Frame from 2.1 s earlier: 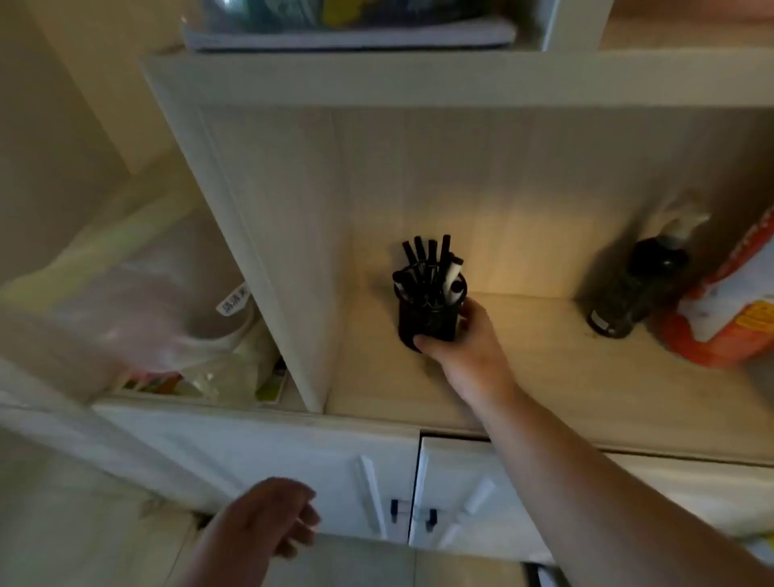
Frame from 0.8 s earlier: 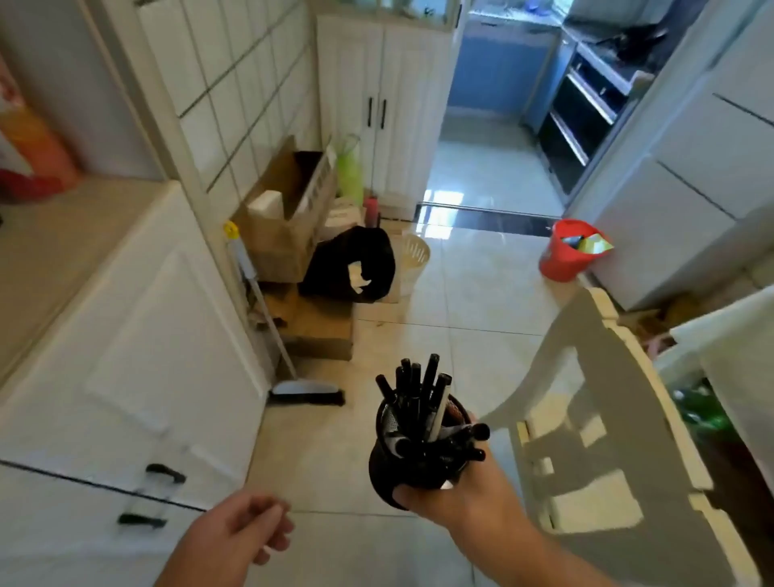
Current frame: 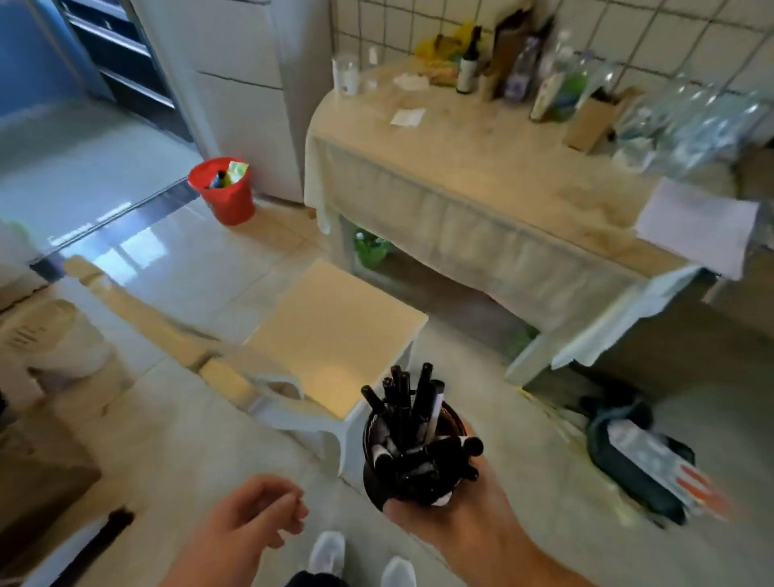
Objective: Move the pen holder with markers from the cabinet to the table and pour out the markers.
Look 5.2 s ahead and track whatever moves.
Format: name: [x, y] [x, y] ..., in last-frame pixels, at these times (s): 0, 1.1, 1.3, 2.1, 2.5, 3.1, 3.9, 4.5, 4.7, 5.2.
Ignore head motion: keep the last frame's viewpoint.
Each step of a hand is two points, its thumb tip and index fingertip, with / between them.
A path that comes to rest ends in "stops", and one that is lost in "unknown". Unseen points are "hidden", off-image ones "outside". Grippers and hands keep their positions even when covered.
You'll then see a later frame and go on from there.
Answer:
black mesh pen holder: [411, 460] [593, 292] [615, 255] [573, 172] [570, 145] [535, 115] [498, 122] [520, 128] [531, 131] [540, 134]
bunch of black and white markers: [417, 424] [596, 284] [611, 250] [575, 175] [570, 150] [527, 121] [477, 131] [487, 132] stops
left hand: [287, 505]/[296, 504] [482, 308]/[491, 309] [505, 274]/[516, 275] [504, 186]/[509, 183] [518, 150]/[522, 146] [483, 135]/[491, 130] [449, 129]/[451, 128] [446, 135]/[448, 136] [448, 137]/[450, 137] [458, 133]/[462, 132]
right hand: [462, 411]/[402, 428] [569, 308]/[598, 273] [597, 274]/[624, 234] [560, 180]/[576, 163] [559, 156]/[574, 135] [525, 126]/[541, 101] [497, 124]/[502, 115] [523, 129]/[527, 116] [520, 134]/[542, 123] [522, 134]/[552, 136]

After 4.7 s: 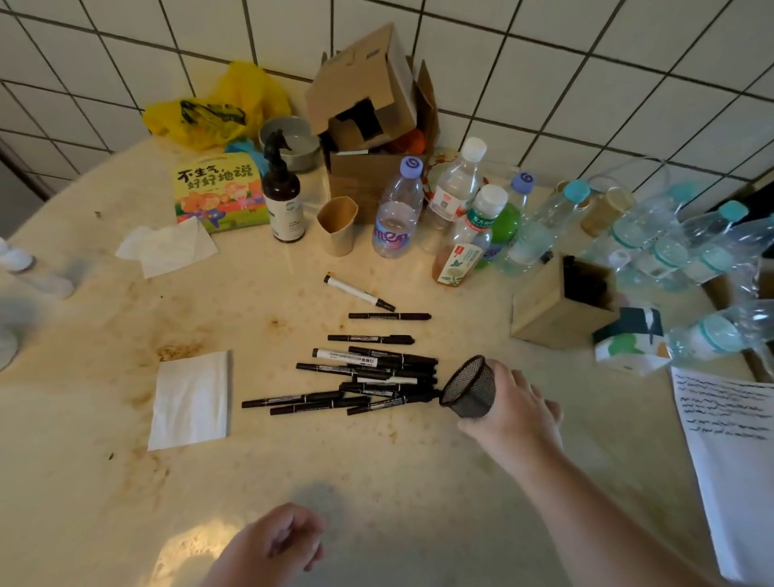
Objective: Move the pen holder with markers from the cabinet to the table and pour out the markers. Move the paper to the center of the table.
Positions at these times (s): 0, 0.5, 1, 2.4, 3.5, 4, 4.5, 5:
black mesh pen holder: [472, 389] [490, 389] stops
left hand: [313, 540]/[319, 544] [339, 536]/[349, 538] [357, 556]/[368, 561] outside outside outside outside outside
right hand: [459, 416]/[485, 358] [465, 417]/[506, 375] [505, 536]/[501, 534] outside outside outside outside outside

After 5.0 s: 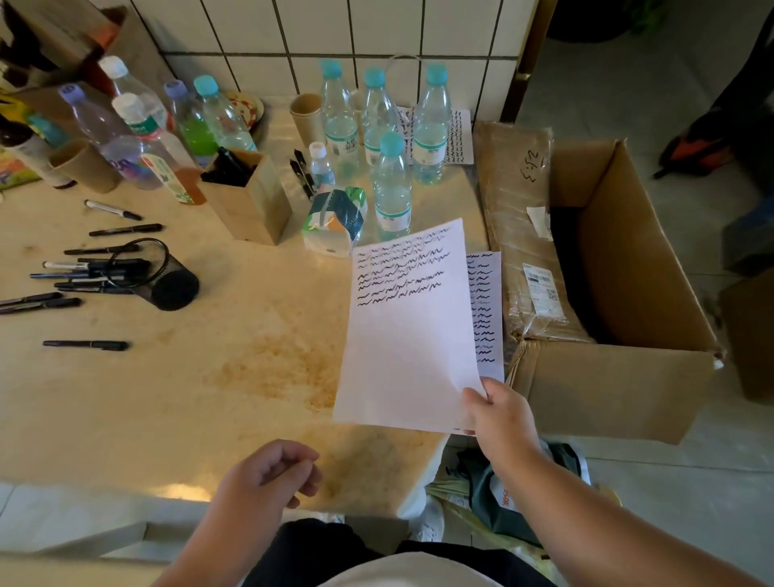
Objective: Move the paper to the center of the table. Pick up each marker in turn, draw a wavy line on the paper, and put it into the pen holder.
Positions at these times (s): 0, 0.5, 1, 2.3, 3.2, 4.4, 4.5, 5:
white paper sheet with wavy lines: [409, 329] [308, 316] [200, 314] outside outside outside stops
black marker: [86, 345] [86, 345] [86, 345] [86, 345] hidden [90, 292] [54, 279] [12, 332]
left hand: [301, 468]/[317, 467] [188, 432]/[197, 429] [93, 432]/[99, 428] outside outside [13, 327]/[22, 308] [15, 325]/[24, 307] [30, 317]/[31, 291]
right hand: [471, 390]/[461, 392] [362, 383]/[363, 398] [269, 389]/[274, 402] [51, 390]/[46, 367] [62, 348]/[57, 344] [85, 294]/[84, 294] [54, 290]/[55, 288] outside/[4, 332]

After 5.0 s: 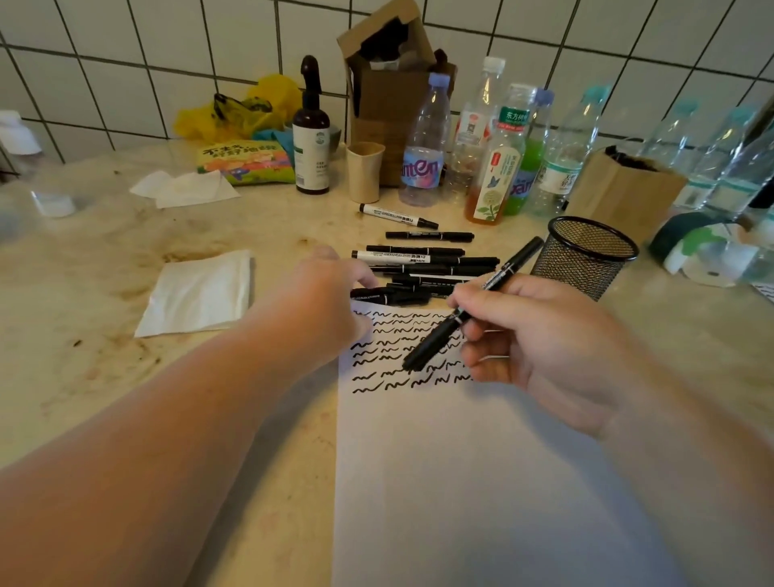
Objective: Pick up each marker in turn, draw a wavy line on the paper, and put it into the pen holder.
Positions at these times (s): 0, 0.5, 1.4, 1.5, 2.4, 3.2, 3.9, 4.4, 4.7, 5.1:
black marker: [473, 304] [471, 320] [446, 360] [443, 364] [499, 319] [469, 315] [568, 248] [663, 206] [599, 246] [586, 262]
left hand: [372, 314]/[381, 275] [423, 348]/[394, 363] [395, 347]/[387, 346] [397, 351]/[389, 347] [398, 343]/[394, 336] [417, 336]/[411, 338] [384, 331]/[381, 333] [374, 311]/[369, 321] [326, 291]/[333, 287] [325, 293]/[328, 290]
right hand: [453, 292]/[445, 305] [439, 318]/[443, 340] [405, 357]/[401, 372] [402, 362]/[399, 374] [463, 310]/[458, 328] [457, 313]/[445, 313] [556, 239]/[542, 241] [652, 186]/[639, 214] [615, 213]/[631, 206] [449, 303]/[439, 290]

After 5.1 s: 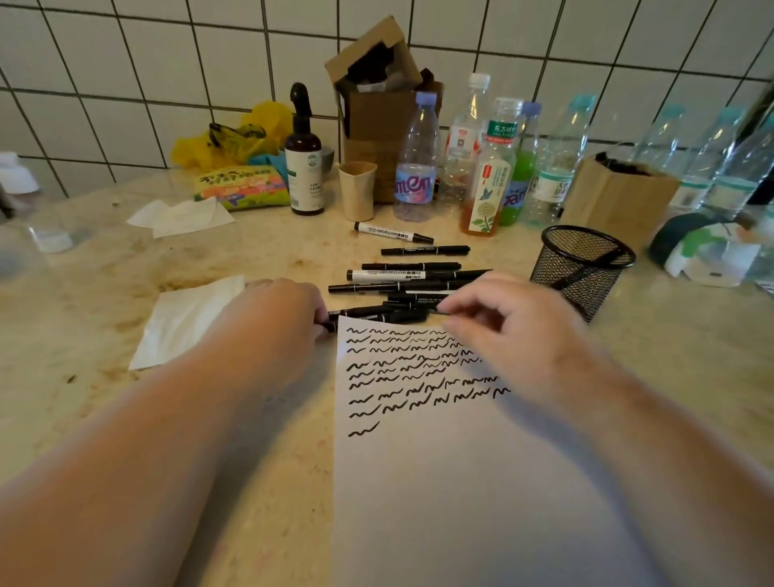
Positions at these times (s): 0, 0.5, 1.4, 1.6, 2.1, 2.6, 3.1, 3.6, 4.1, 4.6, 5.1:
black marker: [381, 317] [416, 311] [478, 332] [510, 322] [463, 362] [466, 364] [497, 325] [486, 318] [461, 322] [470, 324] [651, 207]
left hand: [320, 315]/[323, 312] [375, 291]/[397, 272] [402, 352]/[395, 387] [379, 317]/[373, 353] [390, 380]/[387, 369] [391, 383]/[389, 370] [390, 382]/[396, 361] [388, 350]/[399, 333] [398, 322]/[394, 353] [410, 322]/[401, 365] [353, 312]/[358, 323]
right hand: [444, 320]/[433, 308] [420, 318]/[420, 307] [463, 308]/[443, 329] [482, 316]/[466, 338] [413, 372]/[416, 392] [413, 377]/[422, 395] [444, 322]/[443, 348] [469, 302]/[458, 314] [454, 314]/[441, 312] [453, 318]/[445, 320] [667, 170]/[629, 197]

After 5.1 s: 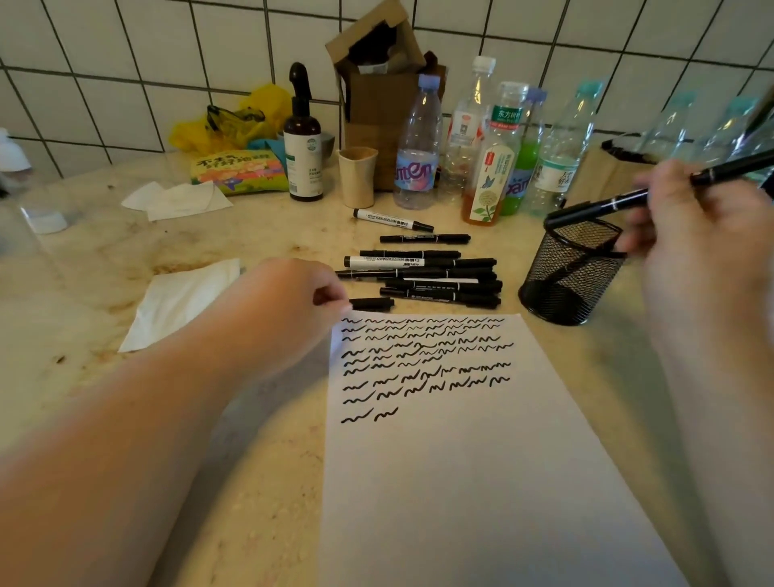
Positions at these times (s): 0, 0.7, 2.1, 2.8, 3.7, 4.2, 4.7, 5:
black marker: [366, 304] [356, 294] [487, 320] [486, 355] [484, 369] [514, 341] [507, 330] [479, 336]
left hand: [350, 297]/[354, 308] [327, 284]/[334, 282] [420, 358]/[384, 394] [396, 323]/[395, 342] [400, 351]/[394, 361] [401, 350]/[405, 349] [399, 352]/[410, 338] [414, 352]/[420, 340]
right hand: [678, 152]/[637, 181] [599, 195]/[607, 183] [465, 324]/[453, 337] [453, 348]/[446, 372] [450, 363]/[450, 387] [475, 319]/[476, 348] [488, 310]/[478, 323] [478, 326]/[464, 329]

